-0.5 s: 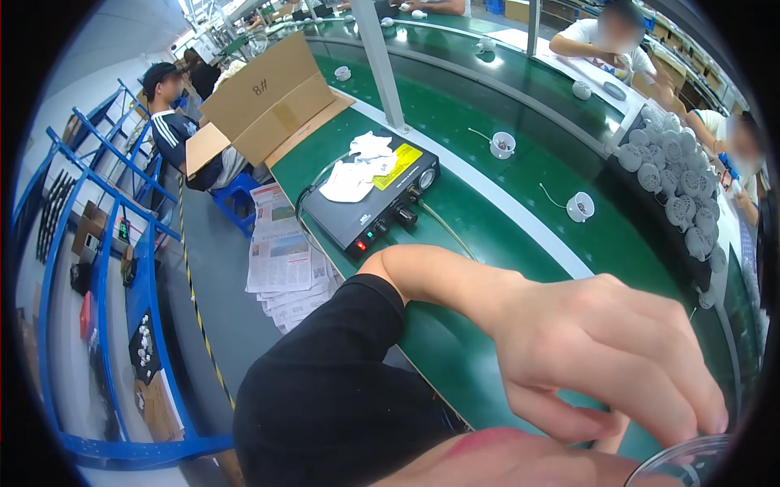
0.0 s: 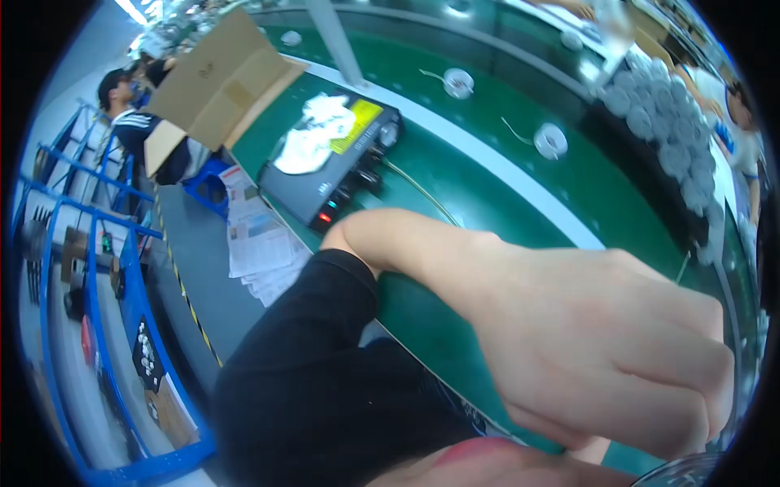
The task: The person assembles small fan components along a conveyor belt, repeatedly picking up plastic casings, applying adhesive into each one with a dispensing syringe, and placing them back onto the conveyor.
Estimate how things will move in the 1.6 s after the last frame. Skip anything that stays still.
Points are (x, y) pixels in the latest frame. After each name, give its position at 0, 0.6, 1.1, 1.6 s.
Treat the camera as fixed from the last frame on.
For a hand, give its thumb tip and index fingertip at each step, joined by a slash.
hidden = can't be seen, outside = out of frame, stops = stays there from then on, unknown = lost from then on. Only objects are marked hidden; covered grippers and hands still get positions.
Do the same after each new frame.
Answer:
left hand: (641, 420)/(663, 421) (620, 395)/(640, 393) (612, 233)/(622, 230) (602, 267)/(627, 253)

